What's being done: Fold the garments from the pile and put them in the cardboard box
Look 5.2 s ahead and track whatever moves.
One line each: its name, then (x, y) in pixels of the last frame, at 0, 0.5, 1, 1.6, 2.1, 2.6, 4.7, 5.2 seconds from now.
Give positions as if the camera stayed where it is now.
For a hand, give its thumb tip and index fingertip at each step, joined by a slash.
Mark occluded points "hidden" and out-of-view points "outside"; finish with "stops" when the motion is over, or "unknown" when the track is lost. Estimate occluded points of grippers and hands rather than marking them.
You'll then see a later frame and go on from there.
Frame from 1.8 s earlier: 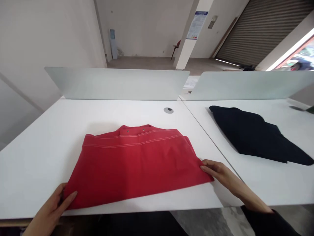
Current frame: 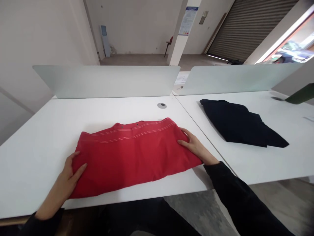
red garment with white stitching: (135, 157) (135, 156) (145, 154) (103, 160) (103, 165) (102, 167) outside hidden
left hand: (83, 160)/(77, 151) (124, 175)/(124, 157) (154, 196)/(147, 169) (95, 192)/(110, 191) (73, 188)/(75, 177) (63, 188)/(64, 186) unknown
right hand: (177, 138)/(177, 128) (186, 146)/(180, 147) (180, 138)/(171, 137) (71, 194)/(70, 172) (107, 134)/(106, 128) (110, 139)/(110, 136) (143, 150)/(149, 154) (213, 125)/(216, 121)

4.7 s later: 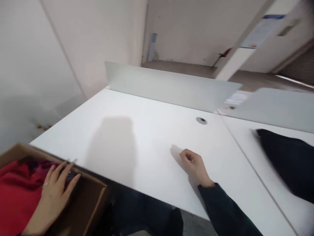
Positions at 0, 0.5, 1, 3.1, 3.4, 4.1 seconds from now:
navy blazer with gold buttons: (289, 161) (289, 161) outside hidden hidden (184, 180)
right hand: (179, 154)/(183, 160) (276, 162)/(283, 160) (288, 165)/(285, 166) unknown

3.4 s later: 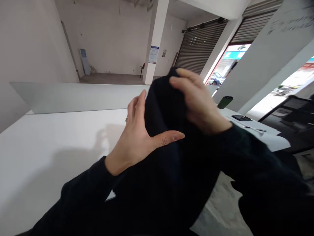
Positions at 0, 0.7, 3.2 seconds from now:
navy blazer with gold buttons: (196, 152) (132, 165) (119, 139)
left hand: (175, 130)/(153, 93) (101, 122)/(107, 109) unknown

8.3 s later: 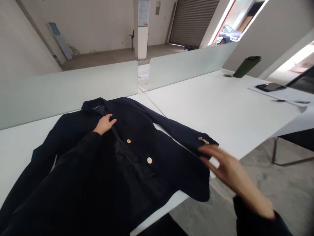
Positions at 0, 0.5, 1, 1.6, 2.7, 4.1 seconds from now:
navy blazer with gold buttons: (118, 157) (120, 156) (113, 160) (108, 167) (110, 156) (99, 165)
left hand: (115, 120)/(113, 116) (112, 107)/(112, 102) (109, 110)/(109, 104) (78, 124)/(77, 122) (83, 115)/(85, 107) (38, 139)/(40, 129)
right hand: (203, 157)/(197, 150) (217, 189)/(198, 180) (166, 227)/(161, 224) (170, 185)/(164, 178) (112, 188)/(103, 178) (86, 218)/(80, 189)

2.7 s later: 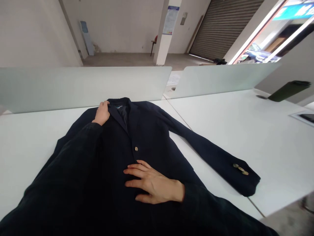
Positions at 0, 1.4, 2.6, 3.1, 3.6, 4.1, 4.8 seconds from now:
navy blazer with gold buttons: (130, 161) (116, 168) (118, 158) (116, 158) (121, 155) (116, 162) (116, 162)
left hand: (107, 111)/(110, 104) (64, 127)/(67, 118) (138, 113)/(135, 106) (138, 112)/(135, 105) (138, 112)/(134, 104) (137, 112)/(134, 105) (138, 114)/(137, 108)
right hand: (135, 201)/(125, 186) (109, 233)/(102, 194) (220, 115)/(218, 113) (219, 134)/(215, 130) (267, 96)/(263, 94) (228, 123)/(229, 126) (235, 166)/(225, 158)

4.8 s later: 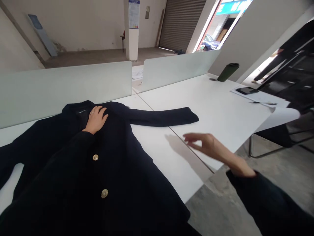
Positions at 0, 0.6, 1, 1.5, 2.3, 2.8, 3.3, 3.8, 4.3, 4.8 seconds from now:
navy blazer with gold buttons: (94, 165) (94, 165) (94, 165) (94, 165) (97, 183) (101, 177) (92, 188) (75, 208) (84, 198) outside
left hand: (107, 115)/(106, 108) (80, 224)/(89, 201) outside outside outside outside outside outside outside outside
right hand: (188, 142)/(183, 138) outside outside outside (91, 170)/(84, 173) (88, 133)/(90, 133) (98, 155)/(93, 157) outside outside outside

